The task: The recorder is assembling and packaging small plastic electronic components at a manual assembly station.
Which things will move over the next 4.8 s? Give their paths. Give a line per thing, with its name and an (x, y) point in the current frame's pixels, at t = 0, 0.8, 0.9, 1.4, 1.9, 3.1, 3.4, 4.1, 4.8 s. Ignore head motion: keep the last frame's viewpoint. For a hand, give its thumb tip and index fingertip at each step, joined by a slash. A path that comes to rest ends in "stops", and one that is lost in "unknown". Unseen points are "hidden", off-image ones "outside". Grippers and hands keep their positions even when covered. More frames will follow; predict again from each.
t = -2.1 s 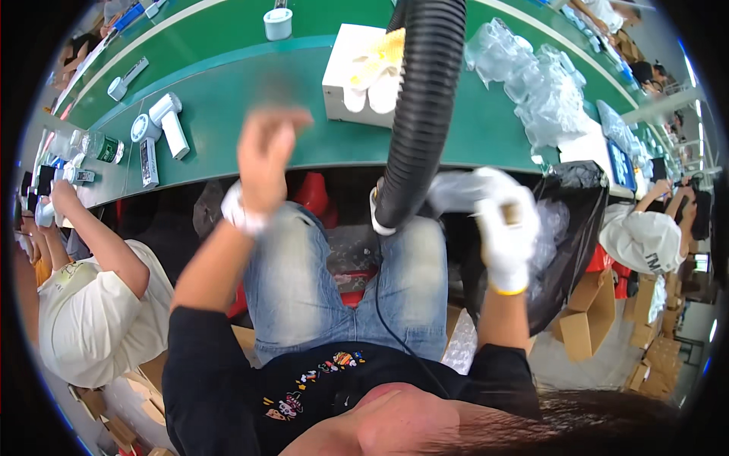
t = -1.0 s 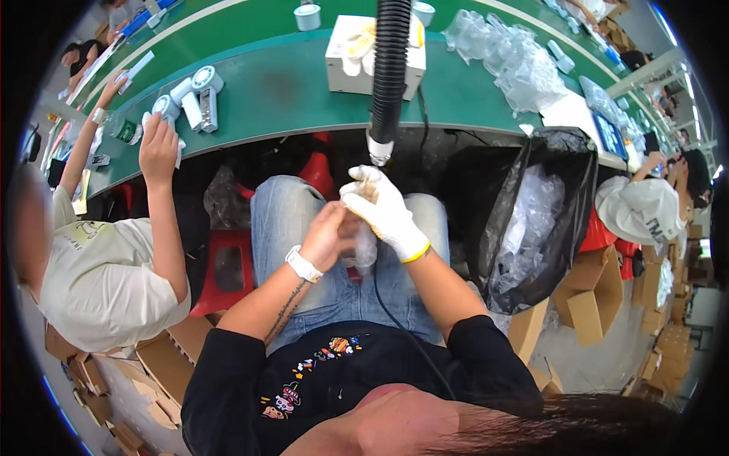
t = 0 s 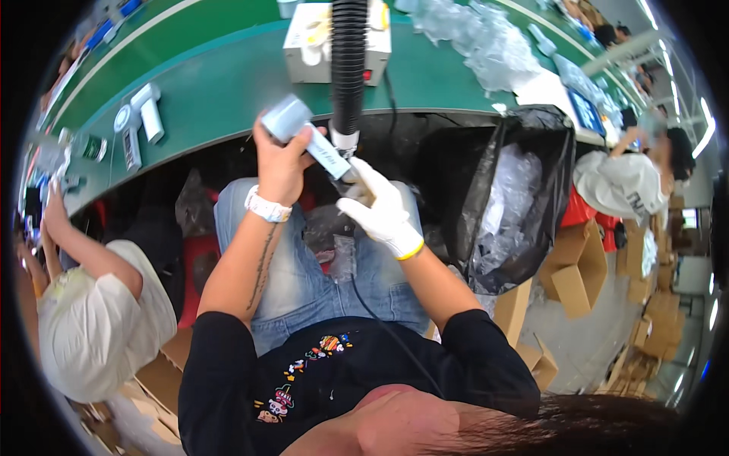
light blue handheld fan: (305, 135) (297, 159) (293, 184) (335, 293) (225, 29) (262, 3) stops
light blue handheld fan: (148, 111) (148, 111) (148, 111) (148, 111) (148, 111) (148, 111) (148, 111) (148, 111) (215, 113)
clear plastic cover: (351, 186) (333, 189) (321, 187) (353, 285) (229, 27) hidden hidden hidden hidden
small clear plastic bag: hidden hidden hidden hidden (434, 5) (333, 173) (326, 179) (329, 217) hidden
left hand: (307, 128)/(278, 109) (282, 145)/(285, 138) (284, 158)/(286, 150) (343, 303)/(342, 284) (217, 48)/(205, 42) (313, 177)/(345, 171) (311, 171)/(313, 157) (309, 232)/(308, 214) (206, 119)/(218, 101)
right hand: (341, 203)/(351, 162) (356, 176)/(329, 173) (342, 198)/(335, 171) (347, 295)/(344, 281) (433, 16)/(445, 9) (321, 186)/(327, 153) (317, 186)/(325, 163) (328, 174)/(326, 153) (347, 199)/(340, 173)

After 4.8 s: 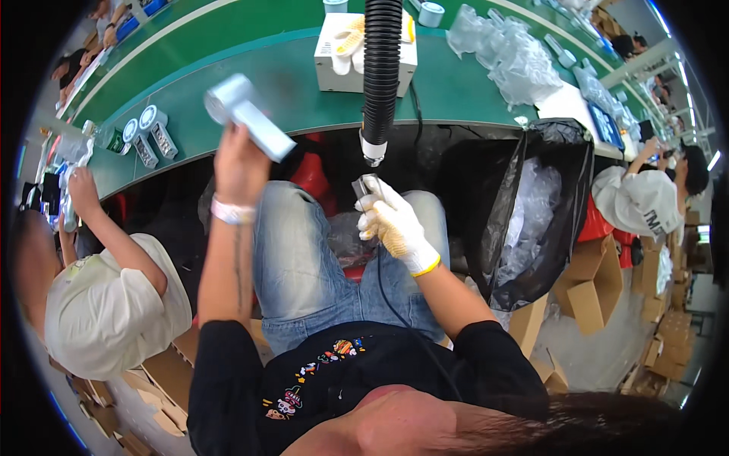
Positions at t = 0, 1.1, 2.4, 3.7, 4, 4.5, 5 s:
light blue handheld fan: (247, 114) (335, 188) (358, 241) (272, 13) stops
clear plastic cover: (366, 189) (356, 203) (370, 253) hidden hidden hidden hidden
clear plastic cover: hidden hidden hidden (370, 186) (355, 198) (380, 201) (369, 191)
small clear plastic bag: hidden hidden hidden (366, 196) (352, 210) (382, 235) (447, 228)
left hand: (239, 119)/(251, 102) (316, 160)/(317, 142) (366, 263)/(357, 244) (326, 174)/(347, 165) (328, 179)/(338, 159) (375, 195)/(376, 171) (345, 198)/(352, 193)
right hand: (374, 207)/(368, 181) (366, 185)/(332, 192) (370, 264)/(366, 255) (368, 188)/(381, 149) (340, 211)/(346, 186) (376, 220)/(374, 196) (357, 204)/(364, 173)

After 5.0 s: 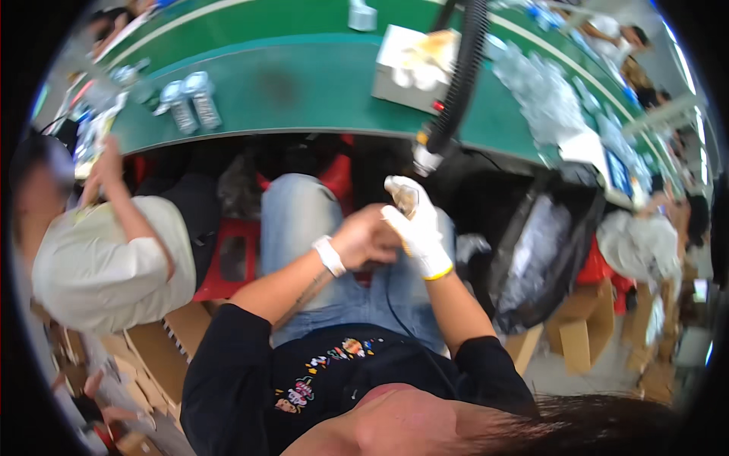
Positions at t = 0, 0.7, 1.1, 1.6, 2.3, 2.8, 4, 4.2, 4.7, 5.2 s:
light blue handheld fan: (203, 99) (291, 81) (383, 151) (402, 183) (386, 197) (382, 267) (357, 15) stops
clear plastic cover: (403, 199) (394, 197) (402, 208) (412, 203) (397, 207) (393, 271) hidden hidden hidden hidden
clear plastic cover: hidden hidden hidden hidden hidden hidden (486, 178) (398, 194) (398, 198) (415, 185)
small clear plastic bag: hidden hidden hidden hidden hidden hidden (473, 184) (392, 196) (394, 208) (464, 226)
left hand: (381, 202)/(386, 199) (302, 95)/(271, 72) (398, 170)/(367, 136) (382, 176)/(372, 146) (367, 182)/(366, 162) (385, 282)/(383, 258) (354, 132)/(360, 132) (369, 170)/(391, 172) (400, 205)/(403, 193) (379, 175)/(391, 187)
right hand: (390, 210)/(401, 183) (392, 214)/(407, 180) (388, 221)/(405, 188) (395, 201)/(406, 175) (395, 227)/(406, 185) (392, 279)/(392, 269) (490, 181)/(498, 163) (394, 198)/(411, 170) (383, 210)/(391, 191) (399, 216)/(409, 195)

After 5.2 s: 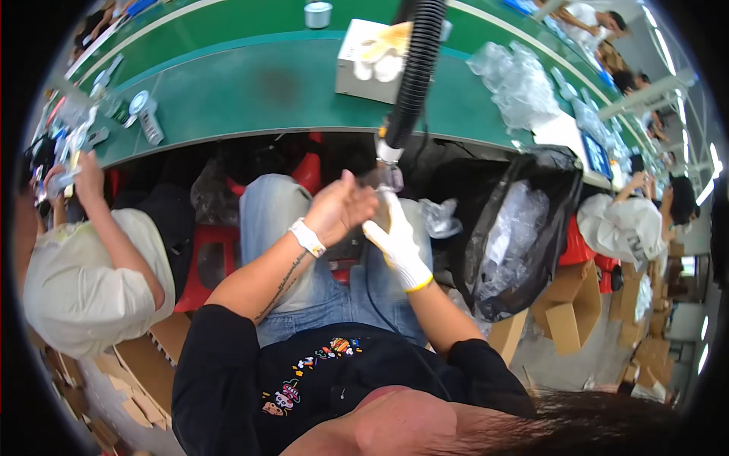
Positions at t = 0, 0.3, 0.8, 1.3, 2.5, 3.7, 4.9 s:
light blue handheld fan: (147, 116) (147, 116) (278, 108) (364, 154) (351, 165) (300, 23) (299, 10)
clear plastic cover: (386, 179) (371, 169) (370, 188) (387, 209) (368, 201) (306, 19) hidden
small clear plastic bag: hidden hidden hidden hidden hidden (496, 83) (394, 185)
left hand: (349, 171)/(362, 182) (263, 143)/(252, 128) (279, 110)/(287, 101) (379, 170)/(373, 152) (335, 148)/(330, 133) (300, 38)/(278, 26) (395, 188)/(393, 157)
right hand: (372, 212)/(381, 189) (360, 181)/(367, 154) (373, 205)/(381, 176) (377, 217)/(396, 193) (379, 195)/(364, 179) (494, 87)/(503, 82) (374, 197)/(380, 172)

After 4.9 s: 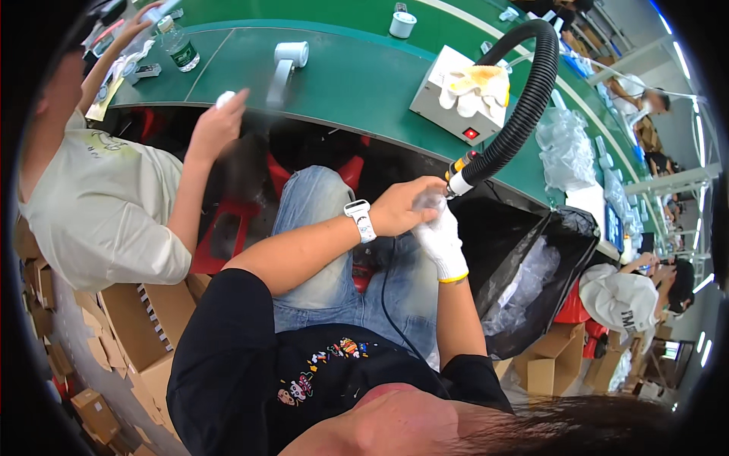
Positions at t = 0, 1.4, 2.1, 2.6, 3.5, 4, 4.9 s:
clear plastic cover: (429, 201) (401, 183) (261, 91) (258, 95) (258, 90) (260, 92) (407, 203)
small clear plastic bag: (427, 207) (472, 244) hidden hidden hidden hidden hidden
left hand: (437, 212)/(441, 183) (406, 166)/(399, 160) (249, 100)/(239, 97) (262, 101)/(249, 106) (259, 98)/(248, 101) (269, 98)/(257, 100) (393, 207)/(407, 187)
right hand: (410, 214)/(422, 192) (467, 255)/(462, 251) (436, 247)/(438, 243) (435, 246)/(437, 244) (434, 245)/(437, 243) (434, 245)/(437, 243) (425, 241)/(430, 237)

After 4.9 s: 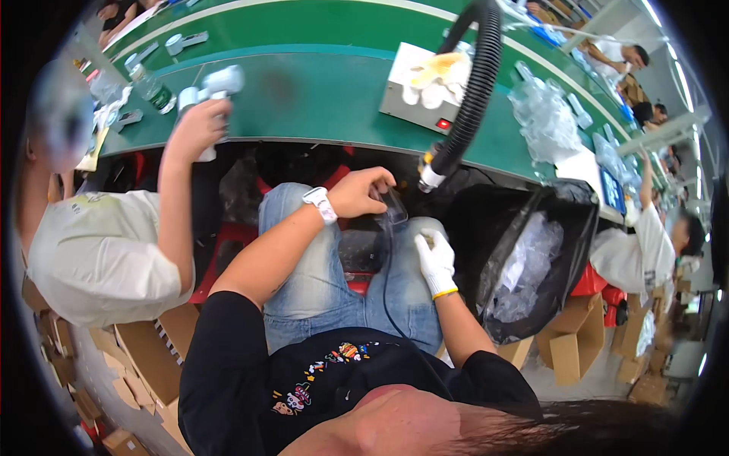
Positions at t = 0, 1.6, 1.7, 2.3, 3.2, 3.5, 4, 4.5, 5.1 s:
light blue handheld fan: (191, 103) (328, 154) (352, 164) (393, 187) (375, 200) (373, 230) (391, 297) (367, 271) (336, 11)
clear plastic cover: (390, 202) (417, 205) (416, 208) (396, 240) (387, 222) (386, 238) (382, 259) (378, 280) hidden
left hand: (377, 208)/(387, 186) (302, 132)/(297, 117) (342, 141)/(340, 122) (401, 169)/(384, 140) (349, 176)/(345, 163) (363, 213)/(361, 193) (378, 312)/(379, 304) (358, 280)/(357, 262) (346, 24)/(336, 9)
right hand: (418, 236)/(423, 231) (427, 200)/(408, 190) (428, 208)/(411, 197) (392, 248)/(392, 228) (409, 220)/(372, 220) (387, 257)/(408, 201) (383, 302)/(378, 291) (393, 282)/(388, 264) (533, 95)/(540, 91)

